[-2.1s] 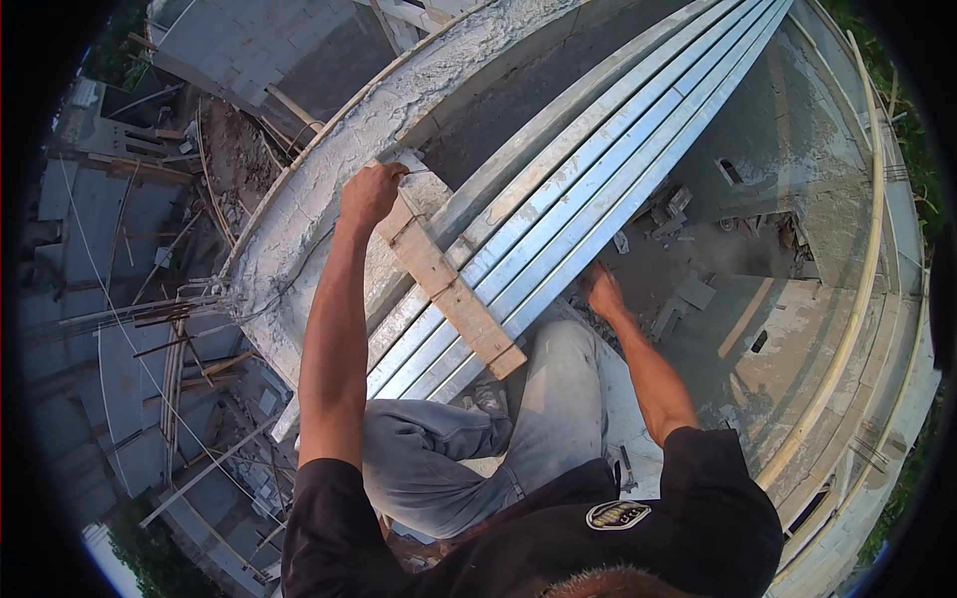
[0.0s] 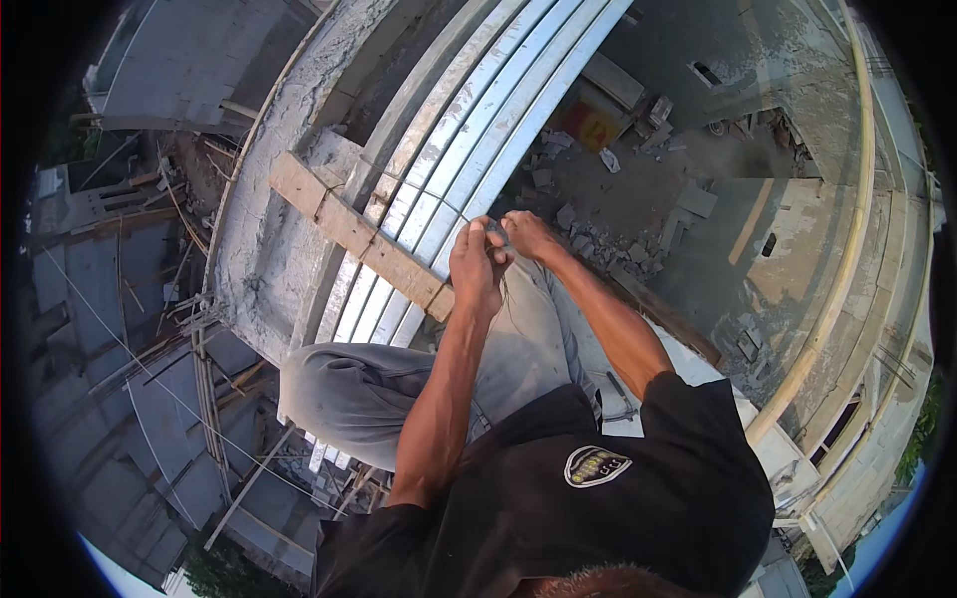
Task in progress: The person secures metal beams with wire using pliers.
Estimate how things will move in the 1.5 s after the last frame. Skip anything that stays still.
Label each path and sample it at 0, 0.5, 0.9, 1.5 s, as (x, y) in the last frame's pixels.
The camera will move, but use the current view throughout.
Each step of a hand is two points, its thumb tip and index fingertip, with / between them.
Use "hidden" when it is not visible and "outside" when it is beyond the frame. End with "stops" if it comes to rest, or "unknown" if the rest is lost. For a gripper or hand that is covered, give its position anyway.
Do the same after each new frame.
left hand: (478, 223)/(488, 218) (473, 225)/(486, 225) (482, 231)/(482, 246) (487, 237)/(461, 215)
right hand: (504, 224)/(501, 229) (511, 255)/(512, 257) (494, 241)/(499, 247) (483, 243)/(492, 245)

